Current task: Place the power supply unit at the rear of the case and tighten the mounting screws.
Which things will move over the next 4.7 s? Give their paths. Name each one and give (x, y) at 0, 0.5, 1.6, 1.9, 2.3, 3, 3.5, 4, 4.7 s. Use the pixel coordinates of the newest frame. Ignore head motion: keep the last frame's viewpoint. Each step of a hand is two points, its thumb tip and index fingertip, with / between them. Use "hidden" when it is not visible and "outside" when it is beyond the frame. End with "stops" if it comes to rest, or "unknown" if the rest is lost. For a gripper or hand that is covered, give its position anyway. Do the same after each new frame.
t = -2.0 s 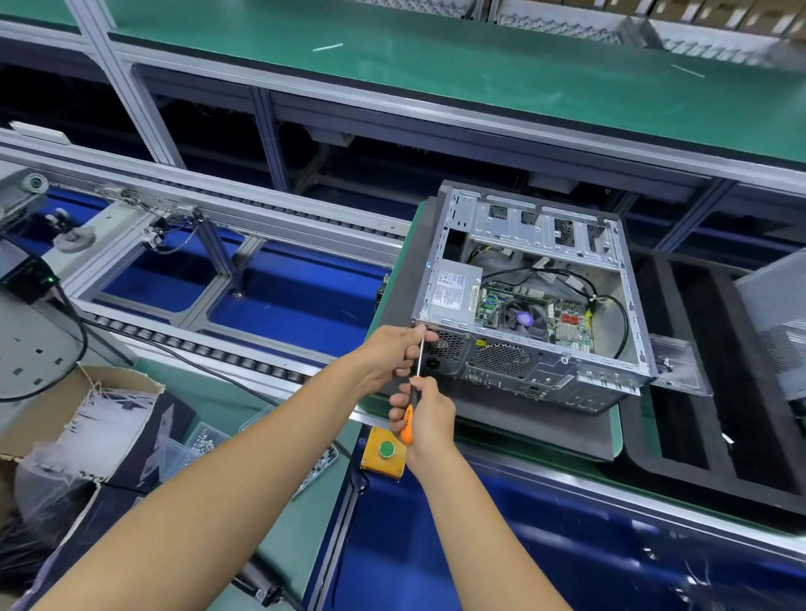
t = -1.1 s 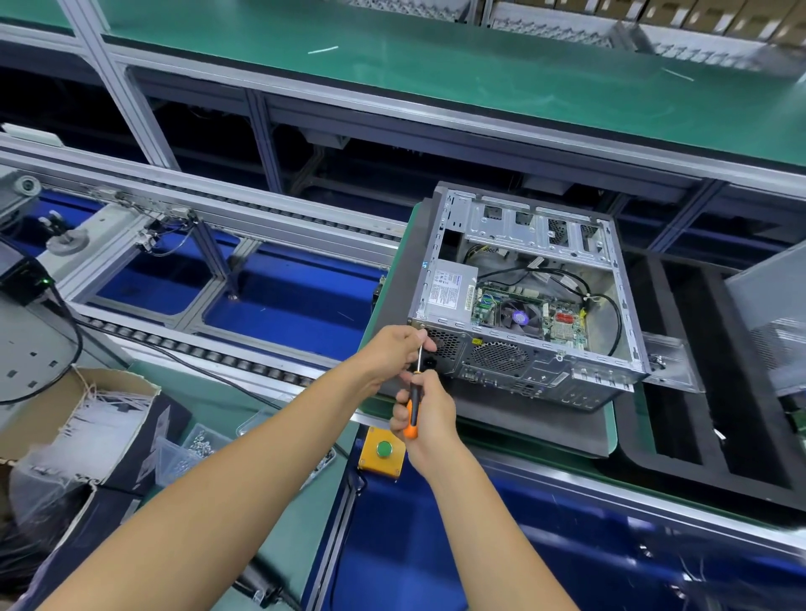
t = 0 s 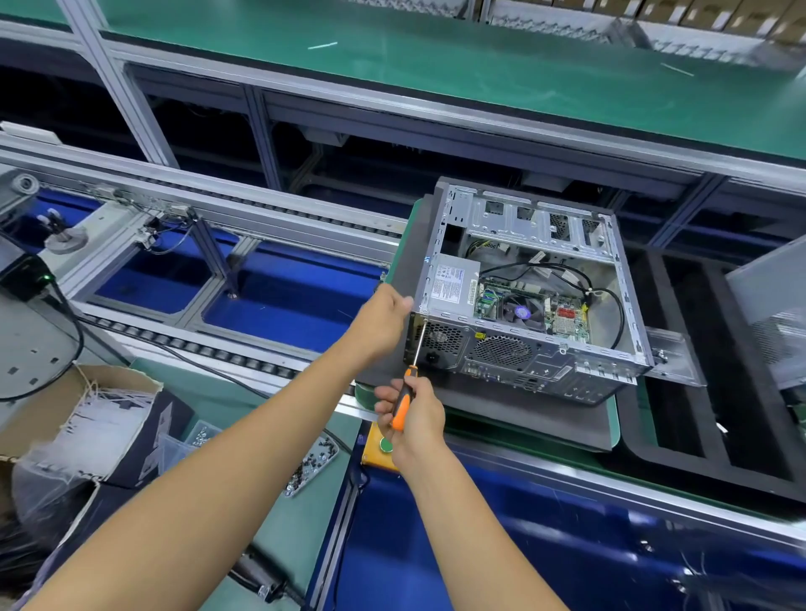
left hand: (409, 296)/(399, 316) (438, 256)/(457, 247) (445, 255)/(459, 255) (442, 257)/(460, 254) (445, 256)/(459, 254) (442, 257)/(459, 254) (457, 254)/(454, 259) (451, 255)/(455, 260) (443, 257)/(456, 260)
right hand: (401, 383)/(389, 387) (413, 384)/(412, 393) (417, 385)/(408, 391) (406, 384)/(407, 387) (402, 384)/(404, 389) (400, 387)/(408, 392) (409, 379)/(405, 390) stops

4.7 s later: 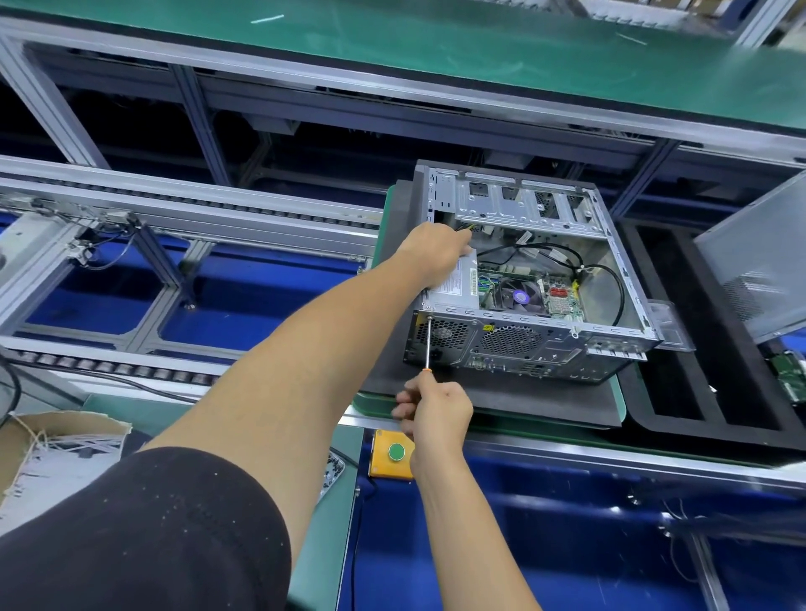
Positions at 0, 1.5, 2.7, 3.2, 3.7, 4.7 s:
right hand: (417, 386)/(416, 392) (415, 401)/(421, 404) (411, 391)/(414, 394) (414, 387)/(416, 396) (418, 382)/(404, 388) (427, 377)/(439, 373)

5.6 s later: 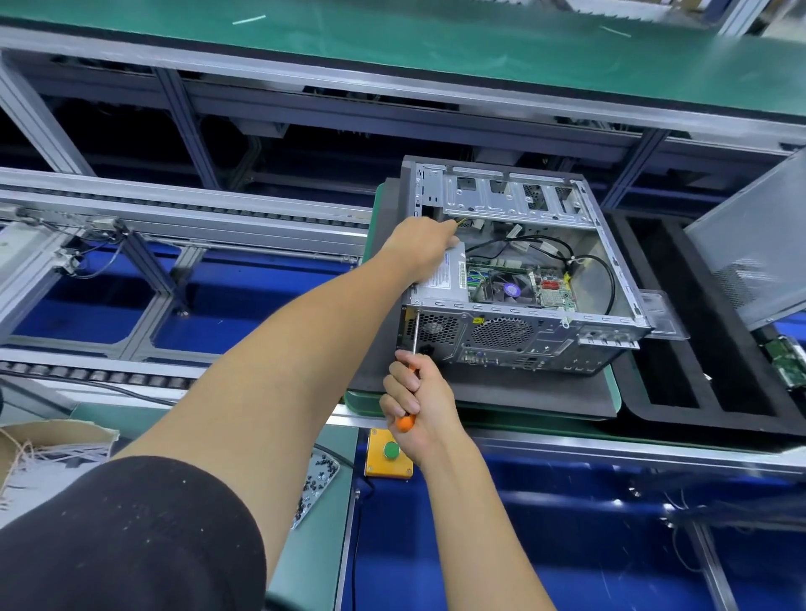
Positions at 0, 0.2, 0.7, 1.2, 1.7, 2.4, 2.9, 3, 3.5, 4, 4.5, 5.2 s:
orange and black screwdriver: (412, 370) (414, 374) (418, 397) (423, 415) (440, 420) (416, 406) (415, 427) (415, 428) (408, 410) stops
left hand: (438, 238)/(435, 242) (436, 226)/(438, 231) (369, 333)/(375, 338) (389, 370)/(398, 373) (411, 370)/(419, 378) (404, 353)/(415, 357) (406, 369)/(415, 376) (407, 369)/(416, 384) (405, 350)/(412, 371) (405, 349)/(409, 373) (412, 356)/(412, 375) (412, 356)/(412, 374)
right hand: (396, 359)/(411, 378) (402, 368)/(401, 369) (423, 411)/(422, 398) (437, 427)/(433, 421) (456, 435)/(449, 425) (419, 413)/(416, 414) (416, 433)/(415, 437) (416, 434)/(414, 439) (410, 416)/(402, 418) (404, 412)/(400, 413) (397, 421)/(402, 421) (399, 418)/(395, 422)

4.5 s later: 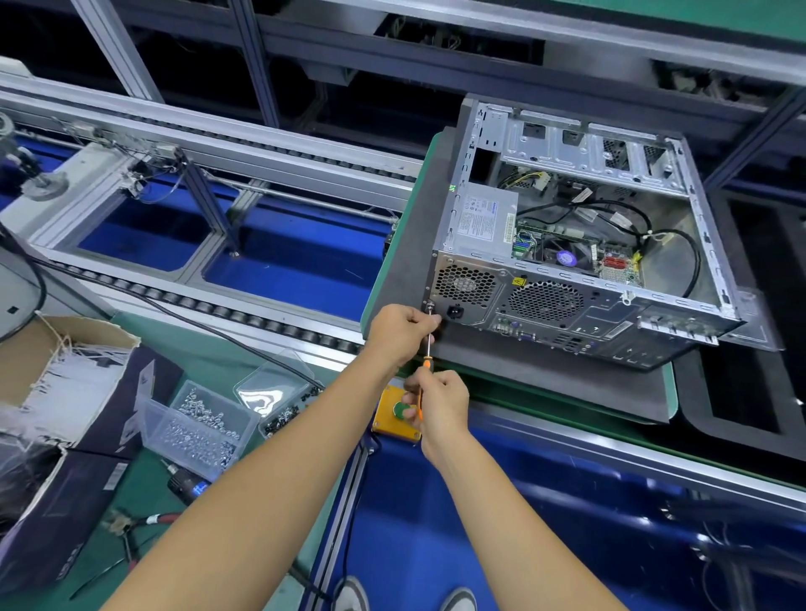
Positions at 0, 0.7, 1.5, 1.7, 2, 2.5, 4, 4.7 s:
right hand: (411, 380)/(417, 381) (413, 377)/(408, 380) (415, 374)/(407, 378) (419, 375)/(405, 375) (414, 375)/(404, 378) (409, 380)/(404, 378) (405, 384)/(404, 393) (409, 390)/(411, 396)

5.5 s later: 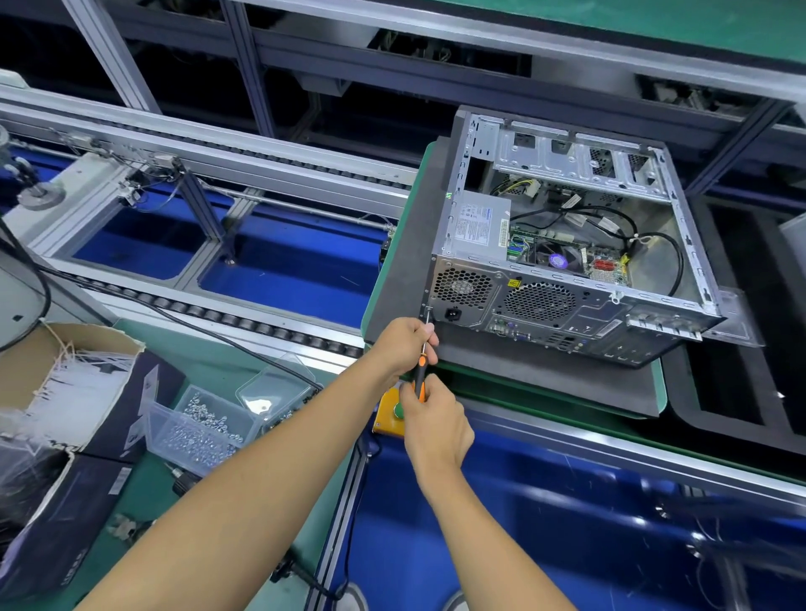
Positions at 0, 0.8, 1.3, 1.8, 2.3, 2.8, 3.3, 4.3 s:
orange and black screwdriver: (422, 363) (421, 373) (432, 382) (445, 384) (449, 390) (459, 392) (472, 394) (480, 386)
left hand: (427, 324)/(435, 345) (402, 334)/(413, 322) (424, 318)/(416, 308) (431, 325)/(415, 296) (434, 329)/(427, 298) (445, 330)/(443, 311) (469, 327)/(461, 326) (472, 324)/(471, 321)
right hand: (411, 386)/(424, 411) (411, 403)/(412, 419) (425, 414)/(433, 431) (440, 416)/(439, 433) (448, 423)/(452, 435) (460, 429)/(464, 439) (472, 428)/(478, 440) (477, 419)/(480, 431)

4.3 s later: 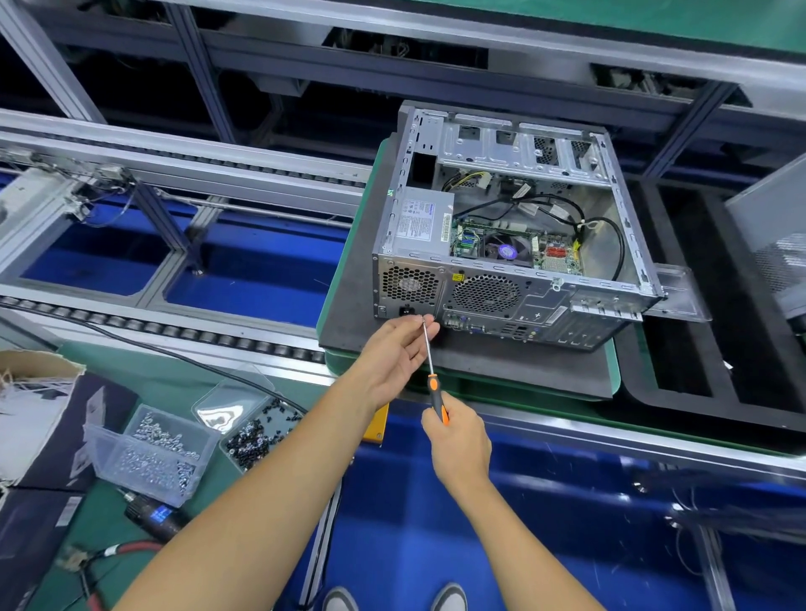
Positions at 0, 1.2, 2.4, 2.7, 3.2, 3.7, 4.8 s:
left hand: (423, 321)/(424, 318) (427, 304)/(409, 313) (423, 305)/(406, 309) (422, 303)/(404, 306) (429, 311)/(403, 315) (425, 334)/(402, 330) (432, 334)/(414, 330)
right hand: (432, 416)/(435, 428) (426, 397)/(434, 416) (428, 399)/(437, 415) (428, 399)/(437, 415) (428, 401)/(435, 418) (419, 413)/(430, 432) (415, 405)/(419, 416)

